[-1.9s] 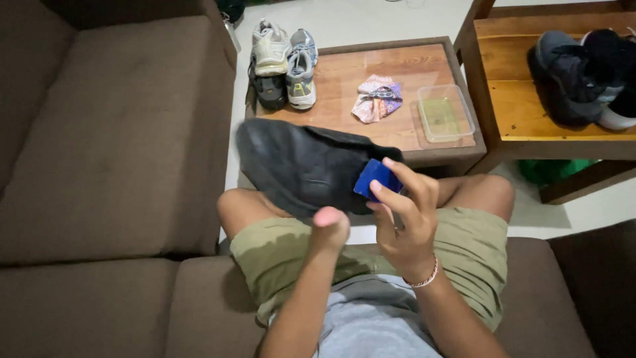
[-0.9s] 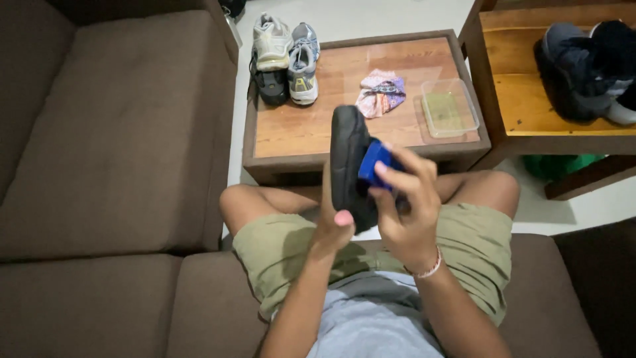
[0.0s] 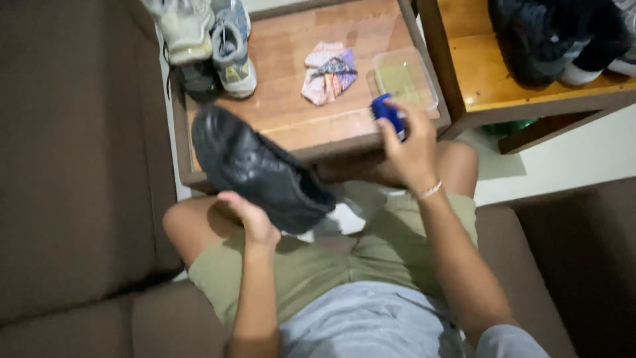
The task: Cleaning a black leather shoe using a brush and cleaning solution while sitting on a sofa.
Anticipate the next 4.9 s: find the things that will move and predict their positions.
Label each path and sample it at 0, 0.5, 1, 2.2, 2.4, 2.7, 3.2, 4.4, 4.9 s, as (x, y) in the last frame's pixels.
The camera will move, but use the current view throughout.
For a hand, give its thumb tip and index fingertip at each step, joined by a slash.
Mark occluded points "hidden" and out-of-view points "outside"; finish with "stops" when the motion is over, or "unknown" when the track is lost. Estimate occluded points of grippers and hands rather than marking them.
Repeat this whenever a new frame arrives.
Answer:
black leather shoe: (262, 173) (283, 192) (294, 185) (289, 186) (290, 187) (277, 184) (241, 180) (219, 207) (249, 189)
blue shoe brush: (389, 116) (403, 69) (305, 171) (301, 229) (298, 216) (305, 212) (297, 244) (326, 271) (306, 259)
left hand: (231, 200)/(246, 179) (247, 199)/(266, 182) (261, 186)/(285, 170) (257, 196)/(277, 170) (264, 199)/(273, 170) (256, 201)/(266, 177) (219, 215)/(216, 188) (164, 232)/(221, 176) (236, 197)/(273, 177)
right hand: (378, 121)/(384, 104) (400, 76)/(403, 63) (311, 179)/(303, 163) (311, 236)/(295, 229) (309, 233)/(294, 223) (307, 237)/(294, 223) (304, 259)/(292, 251) (337, 293)/(333, 263) (310, 276)/(300, 260)

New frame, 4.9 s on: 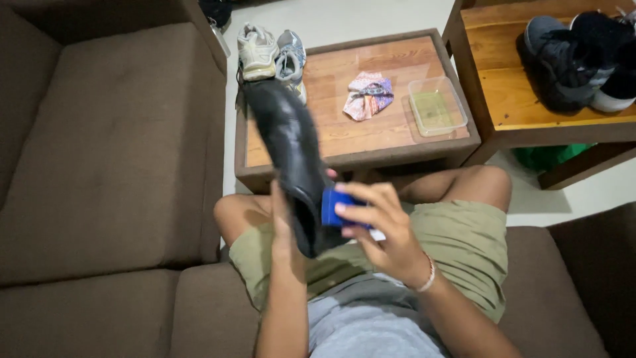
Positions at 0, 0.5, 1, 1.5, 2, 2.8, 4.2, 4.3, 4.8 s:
black leather shoe: (296, 167) (340, 192) (339, 189) (334, 172) (341, 180) (318, 183) (345, 188) (338, 188) (316, 173)
blue shoe brush: (340, 209) (360, 170) (359, 161) (347, 208) (365, 167) (430, 95) (376, 118) (365, 153) (350, 208)
left hand: (286, 170)/(316, 162) (322, 172)/(337, 168) (323, 181)/(321, 165) (333, 176)/(311, 152) (329, 165)/(306, 156) (301, 171)/(306, 167) (322, 184)/(315, 170) (315, 178)/(308, 166) (299, 165)/(286, 160)
right hand: (342, 226)/(335, 207) (354, 194)/(352, 175) (358, 187)/(354, 169) (353, 217)/(346, 204) (368, 185)/(361, 172) (429, 100)/(433, 87) (374, 142)/(366, 131) (370, 170)/(366, 153) (354, 218)/(352, 197)

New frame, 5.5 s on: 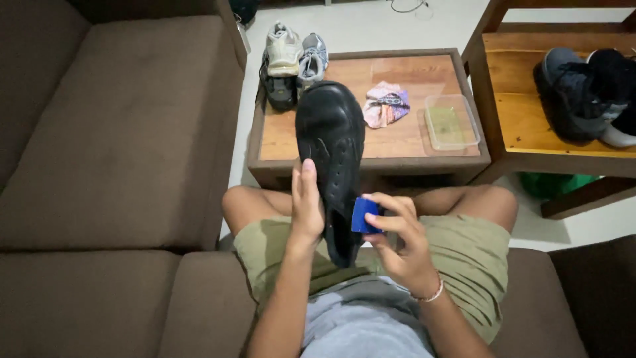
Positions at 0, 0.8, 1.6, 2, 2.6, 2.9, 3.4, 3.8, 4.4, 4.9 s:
black leather shoe: (333, 167) (344, 168) (321, 153) (321, 158) (319, 156) (304, 165) (293, 156) (333, 160) (305, 163) (292, 162)
blue shoe brush: (367, 216) (390, 171) (376, 206) (372, 217) (378, 203) (388, 190) (383, 211) (375, 203) (397, 161) (448, 107)
left hand: (308, 165)/(309, 152) (325, 162)/(318, 145) (310, 152)/(311, 144) (310, 146)/(318, 142) (299, 150)/(308, 141) (283, 156)/(297, 150) (271, 159)/(288, 146) (324, 161)/(312, 145) (288, 151)/(295, 146) (255, 165)/(299, 148)
right hand: (365, 235)/(366, 216) (385, 191)/(399, 163) (375, 220)/(378, 194) (372, 232)/(371, 209) (373, 225)/(372, 205) (382, 215)/(387, 193) (383, 229)/(389, 212) (370, 218)/(374, 202) (395, 173)/(402, 156) (446, 112)/(450, 99)

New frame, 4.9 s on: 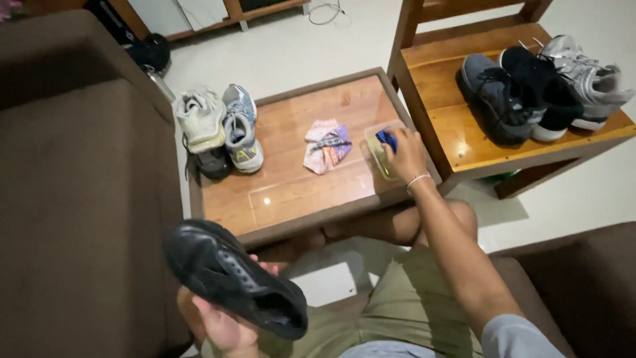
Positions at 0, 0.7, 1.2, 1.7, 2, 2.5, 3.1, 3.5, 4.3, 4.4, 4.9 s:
black leather shoe: (237, 280) (323, 281) (313, 307) (315, 287) (288, 275) (285, 269) (241, 279) (250, 292) (283, 273) (277, 268) (296, 263)
blue shoe brush: (387, 139) (326, 235) (324, 294) (326, 273) (327, 302) (325, 301) (324, 312) (341, 321) (396, 144) (391, 141) (314, 260)
left hand: (194, 306)/(242, 258) (294, 296)/(302, 242) (277, 314)/(295, 247) (280, 308)/(280, 237) (277, 305)/(251, 238) (266, 304)/(249, 247) (204, 302)/(196, 273) (186, 313)/(194, 285) (243, 262)/(293, 239) (244, 264)/(290, 238) (274, 245)/(282, 232)
right hand: (386, 144)/(386, 132) (324, 256)/(320, 238) (331, 296)/(322, 286) (328, 292)/(323, 268) (327, 308)/(321, 287) (317, 315)/(312, 298) (321, 327)/(312, 324) (343, 339)/(341, 323) (392, 151)/(394, 135) (390, 146)/(391, 130) (316, 272)/(308, 255)

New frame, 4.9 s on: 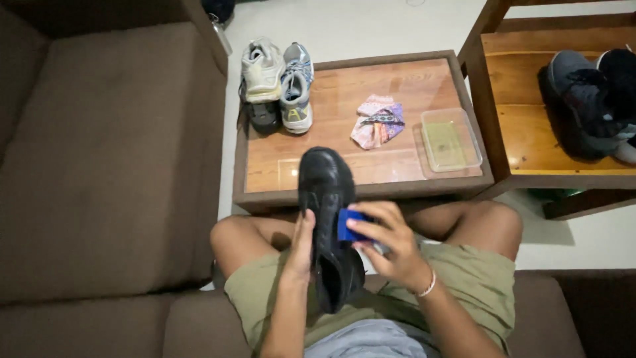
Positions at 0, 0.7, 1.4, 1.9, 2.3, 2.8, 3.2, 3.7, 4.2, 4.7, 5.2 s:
black leather shoe: (329, 227) (358, 264) (336, 251) (321, 244) (313, 234) (324, 224) (320, 232) (331, 241) (307, 227) (310, 219) (324, 220)
blue shoe brush: (353, 226) (379, 253) (379, 243) (343, 285) (324, 295) (319, 276) (328, 284) (335, 241) (339, 259) (347, 298) (358, 283)
left hand: (314, 203)/(321, 194) (347, 250)/(329, 216) (317, 232)/(313, 212) (299, 226)/(294, 200) (315, 217)/(302, 191) (333, 229)/(315, 196) (298, 216)/(294, 193) (310, 212)/(297, 191) (280, 210)/(281, 190) (285, 206)/(278, 184) (304, 204)/(299, 191)
right hand: (351, 238)/(348, 219) (390, 258)/(368, 254) (376, 264)/(380, 240) (344, 295)/(336, 279) (327, 299)/(313, 294) (326, 292)/(312, 284) (332, 293)/(321, 288) (330, 269)/(320, 255) (339, 283)/(331, 267) (352, 309)/(340, 299) (362, 294)/(351, 283)

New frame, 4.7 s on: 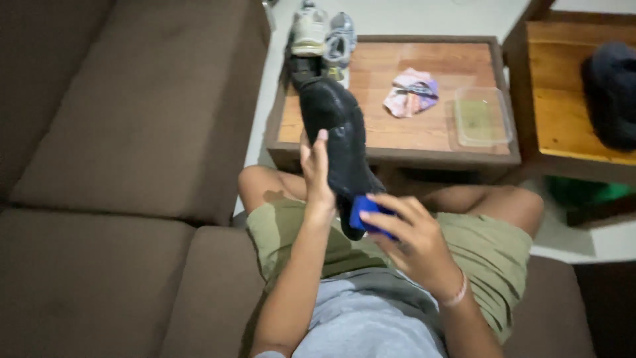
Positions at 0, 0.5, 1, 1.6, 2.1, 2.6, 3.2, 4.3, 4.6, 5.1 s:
black leather shoe: (342, 154) (355, 158) (375, 165) (356, 144) (372, 155) (382, 172) (342, 169) (380, 177) (376, 172) (383, 172)
blue shoe brush: (370, 216) (382, 204) (402, 176) (385, 217) (388, 192) (413, 150) (492, 112) (403, 141) (382, 181) (408, 148)
left hand: (323, 133)/(317, 121) (340, 135)/(335, 132) (359, 133)/(346, 124) (339, 118)/(329, 108) (368, 131)/(342, 115) (381, 150)/(349, 125) (316, 147)/(333, 150) (339, 145)/(377, 142) (343, 149)/(382, 147) (359, 163)/(360, 123)
right hand: (372, 229)/(364, 212) (384, 218)/(376, 199) (396, 200)/(393, 180) (384, 230)/(378, 214) (389, 208)/(383, 191) (404, 168)/(400, 152) (483, 116)/(496, 98) (401, 152)/(401, 131) (382, 187)/(372, 180) (401, 166)/(407, 141)

